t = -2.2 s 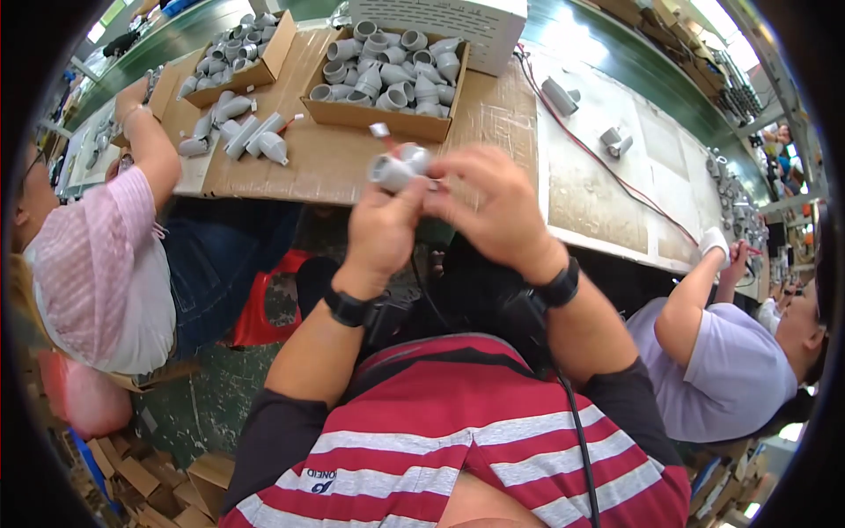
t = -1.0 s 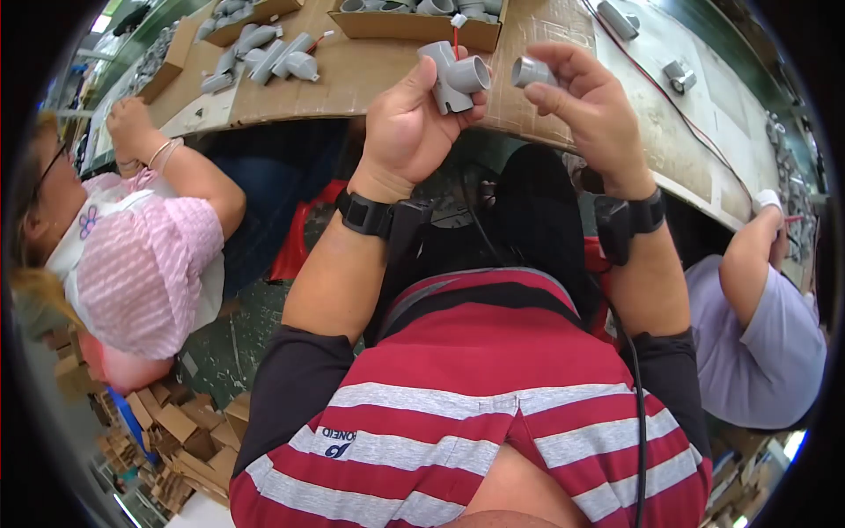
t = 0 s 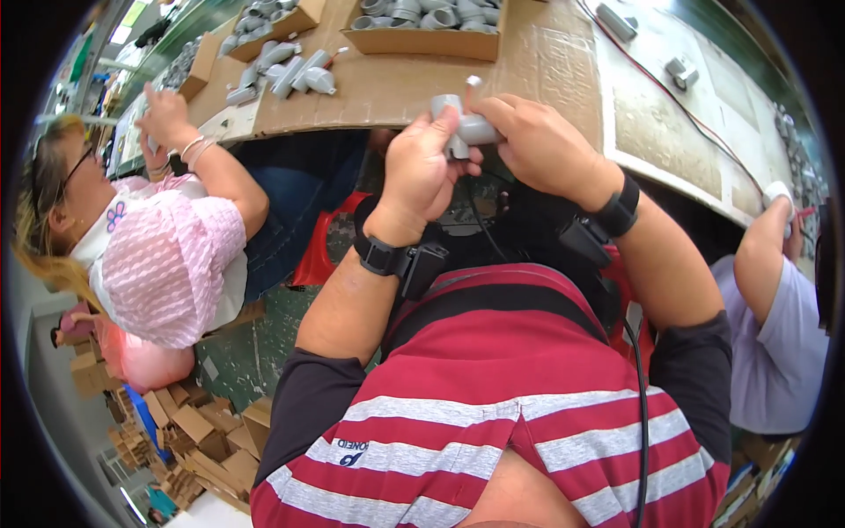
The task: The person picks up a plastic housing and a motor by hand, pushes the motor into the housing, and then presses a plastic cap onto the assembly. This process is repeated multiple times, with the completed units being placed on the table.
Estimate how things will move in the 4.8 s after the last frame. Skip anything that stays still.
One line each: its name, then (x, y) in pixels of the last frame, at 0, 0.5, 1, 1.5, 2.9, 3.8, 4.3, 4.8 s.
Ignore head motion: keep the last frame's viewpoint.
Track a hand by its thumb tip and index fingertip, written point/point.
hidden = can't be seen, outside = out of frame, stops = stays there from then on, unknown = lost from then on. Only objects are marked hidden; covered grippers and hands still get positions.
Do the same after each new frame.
gray T-shaped plastic housing with wire: (452, 125) (431, 119) (366, 53) (354, 73) stops
gray T-shaped plastic housing with wire: (615, 20) (615, 20) (623, 18) (419, 82) (430, 71) (442, 106) (432, 116) (437, 117)
gray tapered plastic cap: (485, 129) (460, 130) (387, 71) (371, 85) stops
gray tapered plastic cap: hidden hidden hidden hidden (481, 54) (487, 86) (473, 110) (478, 111)
left hand: (445, 105)/(465, 112) (425, 108)/(423, 116) (374, 44)/(353, 34) (396, 75)/(420, 60) (431, 62)/(440, 50) (420, 80)/(446, 86) (428, 92)/(452, 101) (435, 97)/(456, 106)
right hand: (497, 137)/(481, 112) (449, 143)/(450, 129) (622, 23)/(634, 14) (443, 35)/outside (479, 68)/(465, 46) (493, 92)/(486, 59) (481, 129)/(468, 91) (490, 130)/(475, 95)

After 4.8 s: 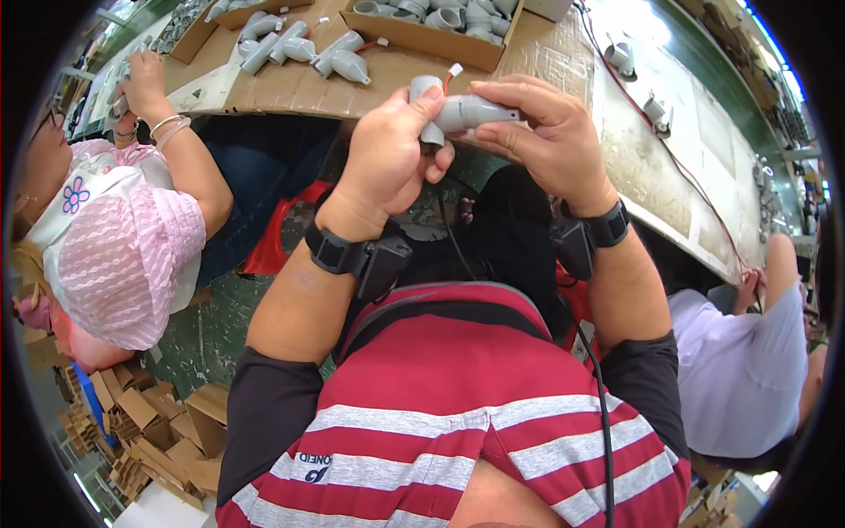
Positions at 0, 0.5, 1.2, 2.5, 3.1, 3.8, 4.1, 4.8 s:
gray T-shaped plastic housing with wire: (337, 53) (337, 53) (337, 53) (274, 51) (273, 44) (272, 37) stops
gray T-shaped plastic housing with wire: (430, 111) (430, 113) (423, 129) (324, 72) (324, 35) (308, 36) stops
gray T-shaped plastic housing with wire: (621, 58) (621, 58) (621, 58) (621, 58) (621, 58) (615, 29) (402, 93) (384, 86)
gray tapered plastic cap: (353, 67) (353, 67) (353, 67) (292, 57) (289, 46) (286, 33) stops
gray tapered plastic cap: (486, 112) (474, 105) (446, 143) (345, 67) (340, 52) (334, 35) stops
left hand: (429, 88)/(448, 102) (418, 80)/(450, 100) (429, 111)/(428, 126) (292, 59)/(269, 34) (325, 52)/(303, 26) (467, 94)/(479, 86) (374, 80)/(413, 78) (367, 76)/(388, 68)
right hand: (485, 135)/(476, 94) (479, 111)/(468, 76) (442, 135)/(450, 127) (340, 76)/(332, 51) (349, 49)/(343, 41) (609, 28)/(615, 23) (440, 11)/outside (420, 4)/outside

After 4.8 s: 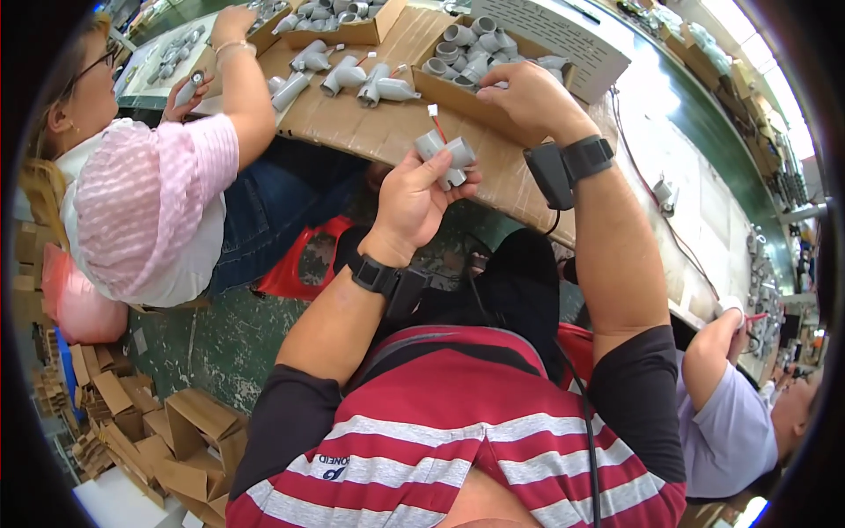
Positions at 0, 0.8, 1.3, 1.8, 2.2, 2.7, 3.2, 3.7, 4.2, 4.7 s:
gray T-shaped plastic housing with wire: (445, 157) (487, 181) (486, 186) (476, 181) (467, 182) (448, 193) (432, 176) (378, 105) stops
gray T-shaped plastic housing with wire: (665, 194) (665, 194) (665, 194) (665, 194) (665, 194) (665, 194) (665, 194) (661, 180) (632, 172) (447, 124)
gray tapered plastic cap: (500, 84) (532, 173) (517, 187) (518, 175) (503, 182) (478, 199) (453, 191) (407, 156) (362, 124) (362, 124)
left hand: (441, 149)/(455, 144) (498, 185)/(505, 166) (502, 198)/(507, 174) (482, 173)/(493, 175) (482, 172)/(485, 169) (459, 177)/(463, 187) (445, 164)/(432, 166) (394, 101)/(372, 87) (521, 182)/(522, 176) (430, 121)/(455, 117)
right hand: (487, 90)/(494, 83) (547, 176)/(541, 160) (539, 170)/(528, 184) (525, 185)/(519, 178) (511, 183)/(504, 185) (477, 214)/(474, 192) (470, 202)/(467, 190) (655, 183)/(669, 177) (622, 187)/(632, 167) (518, 90)/(514, 71)

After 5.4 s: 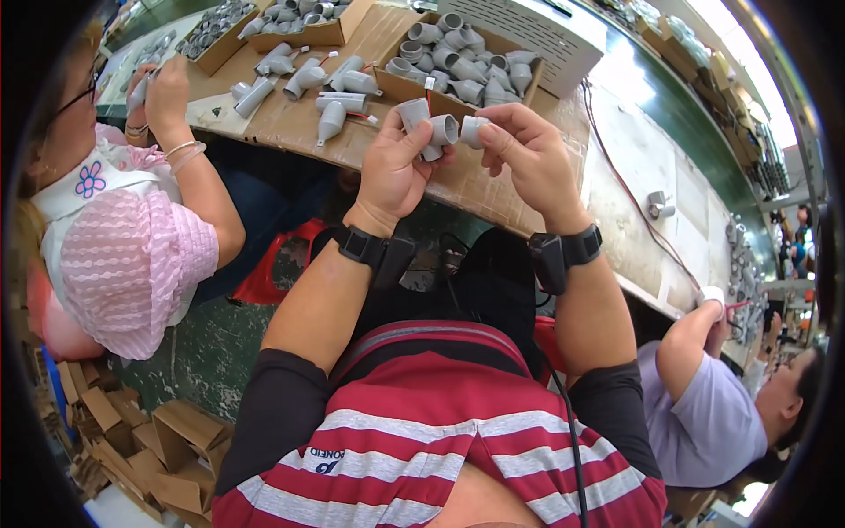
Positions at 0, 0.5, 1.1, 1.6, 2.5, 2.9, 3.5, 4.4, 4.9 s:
gray T-shaped plastic housing with wire: (426, 128) (475, 174) (485, 182) (480, 179) (448, 190) (399, 124) (306, 88) hidden hidden
gray T-shaped plastic housing with wire: (659, 206) (659, 206) (659, 206) (659, 206) (659, 206) (659, 206) (584, 183) (422, 158) (408, 159)
gray tapered plastic cap: (475, 131) (501, 170) (503, 177) (499, 173) (464, 199) (395, 137) (341, 93) hidden hidden
gray tapered plastic cap: hidden hidden hidden hidden hidden hidden hidden (444, 54) (477, 138)
left hand: (414, 114)/(429, 106) (442, 139)/(463, 141) (469, 151)/(473, 154) (458, 143)/(470, 154) (459, 192)/(437, 162) (408, 144)/(385, 101) (349, 105)/(329, 69) (381, 130)/(419, 124) (386, 144)/(400, 140)
right hand: (485, 124)/(476, 115) (506, 170)/(497, 149) (511, 153)/(495, 175) (501, 183)/(504, 162) (449, 218)/(451, 192) (519, 177)/(529, 160) (658, 198)/(666, 194) (435, 60)/(452, 45) (471, 145)/(470, 110)

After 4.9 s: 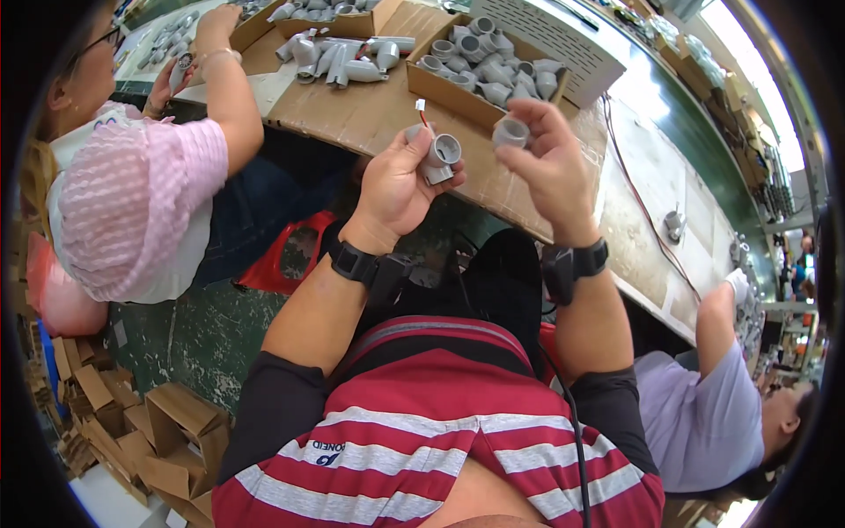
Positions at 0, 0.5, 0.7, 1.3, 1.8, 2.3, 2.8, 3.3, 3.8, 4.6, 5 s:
gray T-shaped plastic housing with wire: (434, 152) (449, 169) (451, 172) (457, 186) (467, 182) (375, 96) (363, 88) stops
gray T-shaped plastic housing with wire: (675, 224) (675, 224) (675, 224) (675, 224) (675, 224) (659, 194) (638, 161) (420, 150) (431, 158) (473, 182) (463, 192)
gray tapered plastic cap: (511, 133) (493, 168) (495, 172) (486, 193) (480, 203) (399, 120) (381, 101) stops
gray tapered plastic cap: hidden hidden hidden hidden hidden hidden hidden hidden (476, 166) (501, 201) (494, 209)
left hand: (420, 133)/(433, 131) (444, 147)/(460, 139) (446, 149)/(465, 142) (466, 160)/(481, 173) (500, 176)/(489, 177) (406, 88)/(379, 78) (429, 105)/(432, 113) (404, 128)/(436, 142) (435, 146)/(445, 147) (489, 198)/(483, 165) (483, 205)/(478, 178)
right hand: (505, 140)/(505, 107) (498, 188)/(495, 157) (500, 192)/(496, 162) (500, 217)/(492, 185) (502, 209)/(507, 196) (670, 196)/(670, 192) (645, 149)/(635, 142) (492, 69)/(501, 56) (472, 184)/(471, 151) (517, 180)/(501, 199) (513, 187)/(497, 205)

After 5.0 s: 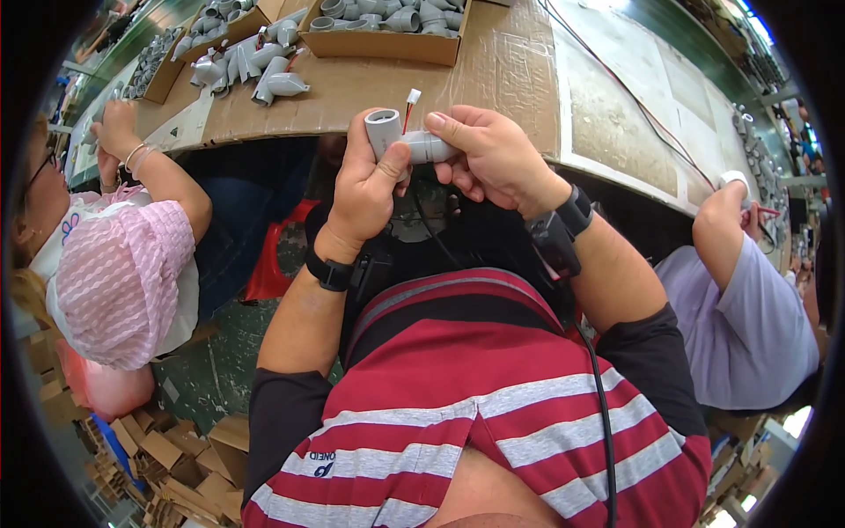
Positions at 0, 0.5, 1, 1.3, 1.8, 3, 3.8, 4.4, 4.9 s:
gray T-shaped plastic housing with wire: (269, 81) (269, 81) (269, 81) (269, 81) (260, 88) (238, 77) stops
gray T-shaped plastic housing with wire: (388, 141) (424, 123) (416, 149) (409, 139) (332, 70) (273, 54) stops
gray T-shaped plastic housing with wire: hidden hidden hidden hidden hidden hidden (590, 68) (410, 106) (317, 101)
gray tapered plastic cap: (291, 84) (291, 84) (291, 84) (291, 84) (276, 93) (249, 87) stops
gray tapered plastic cap: (436, 147) (445, 136) (442, 147) (440, 154) (351, 89) (286, 65) stops
left hand: (406, 147)/(396, 121) (440, 120)/(436, 103) (427, 133)/(436, 139) (420, 147)/(397, 130) (344, 104)/(303, 68) (352, 71)/(347, 68) (381, 65)/(380, 66) (379, 86)/(414, 78) (296, 100)/(319, 87)
right hand: (434, 114)/(427, 141) (470, 95)/(460, 130) (448, 161)/(450, 149) (419, 166)/(417, 150) (435, 123)/(437, 97) (460, 116)/(461, 109) (575, 74)/(590, 62) (439, 38)/(444, 38) (347, 11)/outside

